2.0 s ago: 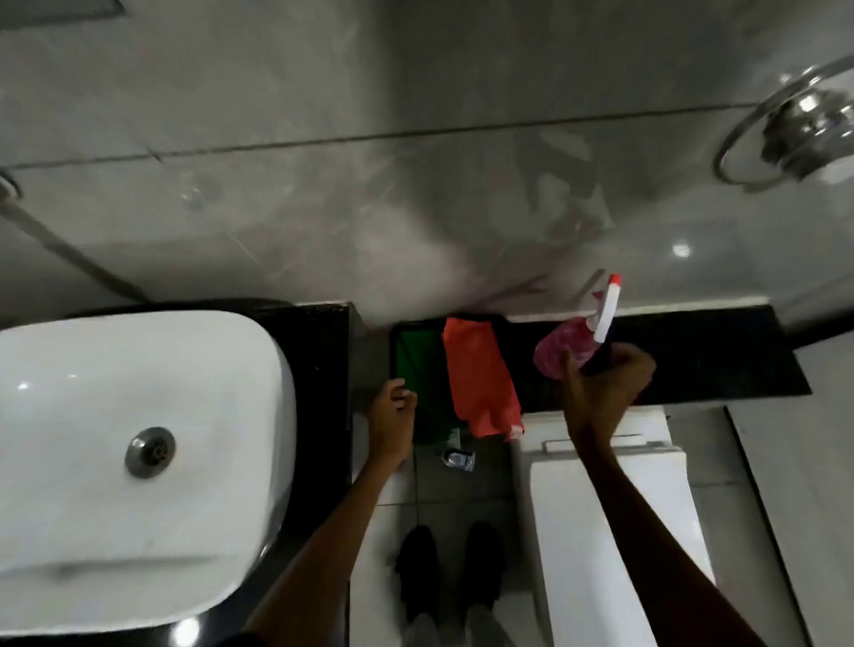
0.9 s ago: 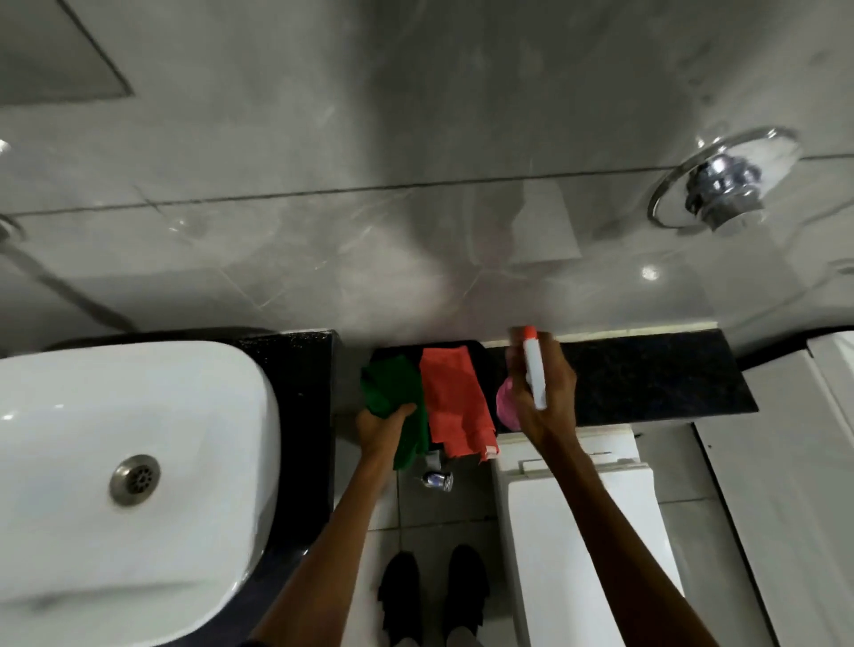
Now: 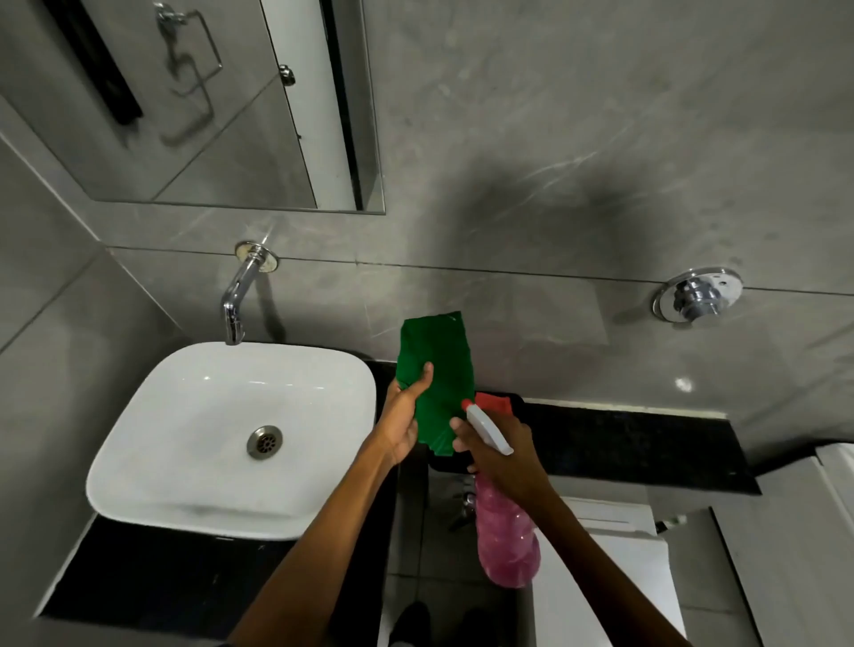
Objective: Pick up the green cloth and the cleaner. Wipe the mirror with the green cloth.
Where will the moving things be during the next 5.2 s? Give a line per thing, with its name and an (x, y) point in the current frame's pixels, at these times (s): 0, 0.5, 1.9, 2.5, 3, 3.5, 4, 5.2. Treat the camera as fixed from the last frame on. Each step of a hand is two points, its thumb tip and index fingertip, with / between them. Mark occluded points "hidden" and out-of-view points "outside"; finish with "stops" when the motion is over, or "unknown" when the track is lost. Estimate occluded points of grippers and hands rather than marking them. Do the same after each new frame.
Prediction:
green cloth: (438, 379) (459, 389) (425, 363) outside outside outside outside outside
pink spray bottle: (503, 510) (524, 507) (566, 407) stops
left hand: (433, 366)/(442, 357) (455, 379)/(463, 372) (405, 342)/(427, 344) (34, 46)/outside outside outside outside outside
right hand: (455, 421)/(462, 436) (484, 431)/(491, 444) (427, 332)/(392, 351) outside (71, 6)/outside outside outside outside

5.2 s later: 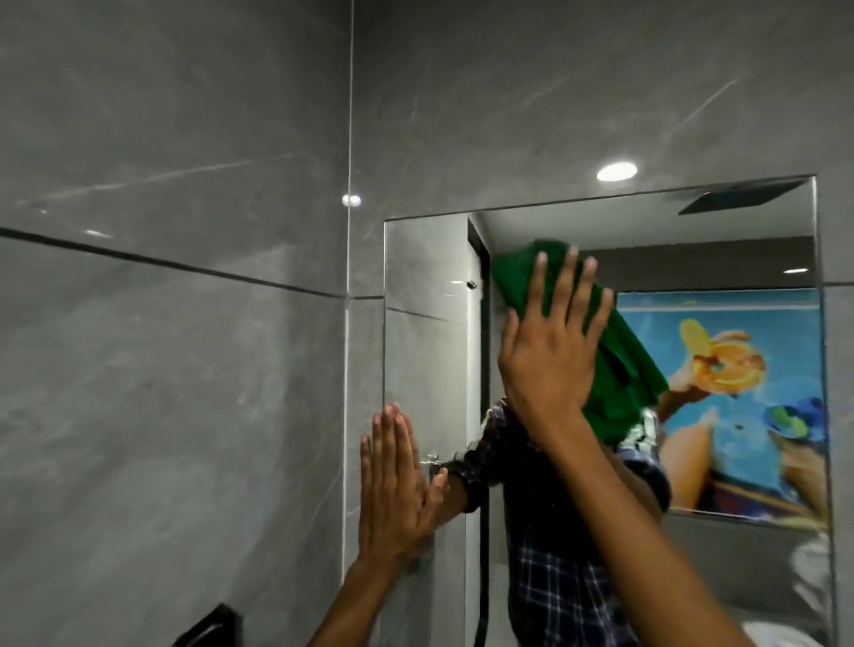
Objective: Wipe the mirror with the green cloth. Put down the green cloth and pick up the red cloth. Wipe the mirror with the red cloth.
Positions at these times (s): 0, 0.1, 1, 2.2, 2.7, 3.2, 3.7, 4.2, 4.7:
green cloth: (582, 340) (541, 282) (619, 449) outside outside outside outside hidden hidden
red cloth: outside outside outside outside outside outside outside (743, 582) (680, 497)
left hand: (435, 469)/(399, 417) (435, 471)/(397, 419) (427, 463)/(396, 417) outside outside outside outside (701, 567)/(674, 529) (496, 477)/(459, 419)
right hand: (516, 310)/(554, 257) (480, 260)/(512, 206) (543, 422)/(568, 368) outside outside outside outside (785, 582)/(791, 530) (640, 488)/(692, 438)

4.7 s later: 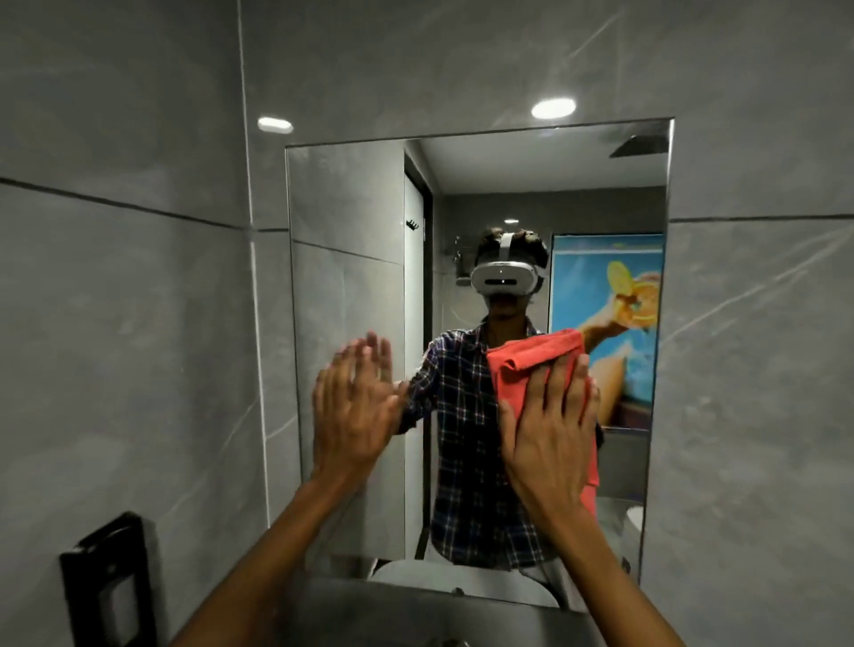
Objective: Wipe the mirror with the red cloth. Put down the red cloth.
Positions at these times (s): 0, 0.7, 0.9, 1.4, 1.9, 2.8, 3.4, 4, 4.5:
red cloth: (540, 400) (582, 301) (423, 308) (487, 227) (558, 188) (547, 279) (468, 414) outside outside
left hand: (393, 393)/(362, 345) (348, 380)/(318, 337) (349, 379)/(320, 340) (353, 379)/(321, 337) (353, 384)/(323, 341) (319, 377)/(291, 333) (333, 387)/(307, 339) outside outside
right hand: (512, 396)/(555, 353) (549, 274)/(606, 234) (393, 318)/(385, 259) (464, 220)/(476, 155) (521, 160)/(571, 118) (512, 270)/(540, 214) (444, 433)/(409, 396) outside outside

